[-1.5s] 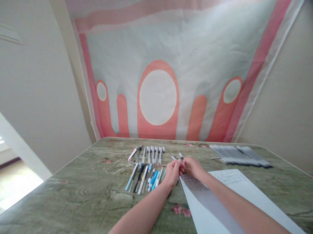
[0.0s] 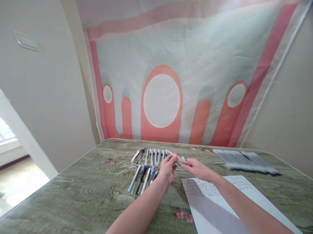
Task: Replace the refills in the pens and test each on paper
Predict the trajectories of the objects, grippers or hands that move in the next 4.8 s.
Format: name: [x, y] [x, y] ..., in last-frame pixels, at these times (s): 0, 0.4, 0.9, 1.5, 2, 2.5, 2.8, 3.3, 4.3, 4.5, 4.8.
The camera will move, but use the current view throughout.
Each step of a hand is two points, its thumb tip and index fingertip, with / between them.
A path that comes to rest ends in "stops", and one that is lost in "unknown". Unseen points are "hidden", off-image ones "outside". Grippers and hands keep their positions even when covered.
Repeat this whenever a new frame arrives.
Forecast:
translucent white pen barrel: [174, 156] [162, 152] [165, 154] [179, 158] [178, 160] [178, 161] stops
thin pen refill: [179, 164] [184, 161] [187, 159] [193, 157] hidden hidden hidden hidden hidden hidden hidden
small black pen end plug: [185, 161] [185, 161] [185, 161] [185, 161] hidden hidden hidden hidden hidden [193, 160] [192, 163]
left hand: [175, 155]/[175, 154] [162, 151]/[161, 151] [165, 152]/[164, 153] [176, 158]/[178, 159] [176, 159]/[178, 160] stops
right hand: [181, 166]/[186, 170] [190, 164]/[193, 168] [193, 161]/[196, 164] [194, 150]/[191, 153] [189, 165]/[182, 159] [189, 166]/[184, 164] [187, 165]/[186, 165] [187, 165]/[188, 161] [198, 157]/[195, 158] [196, 164]/[194, 163] [195, 164]/[193, 164]

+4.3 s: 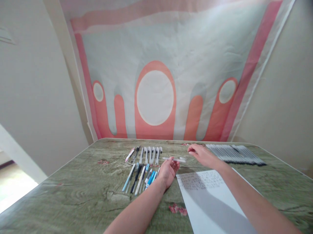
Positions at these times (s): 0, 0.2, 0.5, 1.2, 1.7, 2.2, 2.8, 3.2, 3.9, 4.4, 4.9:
right hand: [191, 153]/[189, 154] [190, 160]/[188, 159] [188, 160]/[186, 160] [186, 160]/[185, 159] [187, 162]/[185, 159] [185, 159]/[184, 158] [186, 160]/[185, 157] [185, 160]/[186, 160] [186, 160]/[186, 160] [185, 160]/[187, 162] [184, 159]/[187, 163]

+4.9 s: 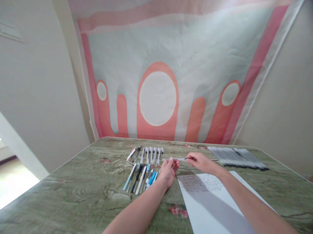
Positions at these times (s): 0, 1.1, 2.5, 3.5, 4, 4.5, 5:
translucent white pen barrel: [174, 159] [174, 159] [175, 159] [178, 157] [215, 155] [243, 182] [242, 184]
small black pen end plug: [186, 159] [186, 159] [186, 160] [189, 158] [230, 150] [262, 183] [260, 182]
left hand: [173, 158]/[172, 161] [173, 158]/[173, 160] [173, 158]/[173, 161] [176, 157]/[178, 158] [200, 194]/[197, 177] [200, 200]/[195, 177] [200, 200]/[195, 177]
right hand: [186, 161]/[189, 164] [186, 159]/[188, 162] [186, 157]/[189, 164] [183, 162]/[178, 153] [212, 152]/[211, 155] [230, 180]/[233, 184] [231, 183]/[234, 187]

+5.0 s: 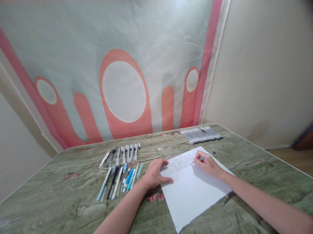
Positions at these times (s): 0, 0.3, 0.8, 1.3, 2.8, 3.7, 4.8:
translucent white pen barrel: [203, 158] [203, 158] [203, 158] [203, 158] [204, 157] [173, 150] [155, 151]
small black pen end plug: [214, 153] [214, 152] [214, 152] [214, 152] [214, 152] [177, 156] hidden
left hand: [172, 183]/[168, 165] [172, 183]/[168, 165] [172, 183]/[169, 165] [172, 183]/[169, 165] [172, 183]/[169, 166] [164, 167]/[164, 163] [158, 162]/[158, 159]
right hand: [196, 159]/[198, 162] [197, 160]/[199, 162] [196, 160]/[199, 163] [196, 159]/[199, 163] [197, 159]/[199, 162] [168, 151]/[166, 148] [155, 149]/[153, 148]

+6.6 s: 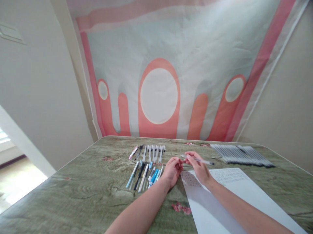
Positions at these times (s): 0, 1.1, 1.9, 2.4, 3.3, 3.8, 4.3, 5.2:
translucent white pen barrel: [201, 161] [197, 163] [198, 163] [200, 160] [195, 163] [191, 165] [198, 166] [190, 172]
small black pen end plug: [212, 164] [211, 166] [211, 167] [213, 161] [197, 169] [196, 179] [211, 170] [199, 184]
right hand: [189, 156]/[185, 155] [187, 160]/[187, 162] [186, 161]/[187, 163] [189, 158]/[189, 161] [189, 160]/[188, 156] [186, 161]/[184, 159] [191, 159]/[183, 161] [183, 166]/[182, 159]

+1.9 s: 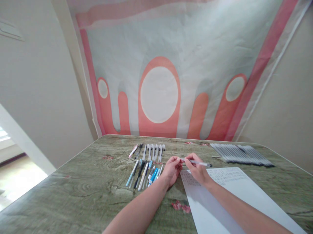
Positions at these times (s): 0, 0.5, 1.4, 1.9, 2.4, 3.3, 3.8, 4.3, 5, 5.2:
translucent white pen barrel: [197, 162] [199, 160] [195, 162] [191, 164] [197, 165] [189, 171] [180, 159] [179, 158] [175, 156] [181, 151]
translucent pen cap: [183, 157] [183, 157] [183, 157] [181, 158] [177, 158] [180, 157] [174, 152] [173, 151] [170, 150] [174, 146]
small black pen end plug: [210, 166] [213, 161] [197, 168] [196, 178] [211, 169] [198, 183] hidden hidden hidden hidden
left hand: [181, 159]/[179, 161] [181, 157]/[183, 160] [180, 157]/[181, 158] [181, 158]/[180, 157] [177, 156]/[176, 158] [182, 159]/[180, 156] [179, 156]/[173, 150] [180, 158]/[172, 149] [176, 154]/[168, 148] [181, 157]/[171, 149]
right hand: [186, 160]/[187, 162] [188, 157]/[189, 160] [189, 159]/[188, 156] [186, 160]/[183, 158] [191, 158]/[182, 160] [182, 165]/[182, 158] [184, 169]/[180, 168] [183, 171]/[179, 169] [183, 167]/[177, 162] [190, 158]/[186, 154]

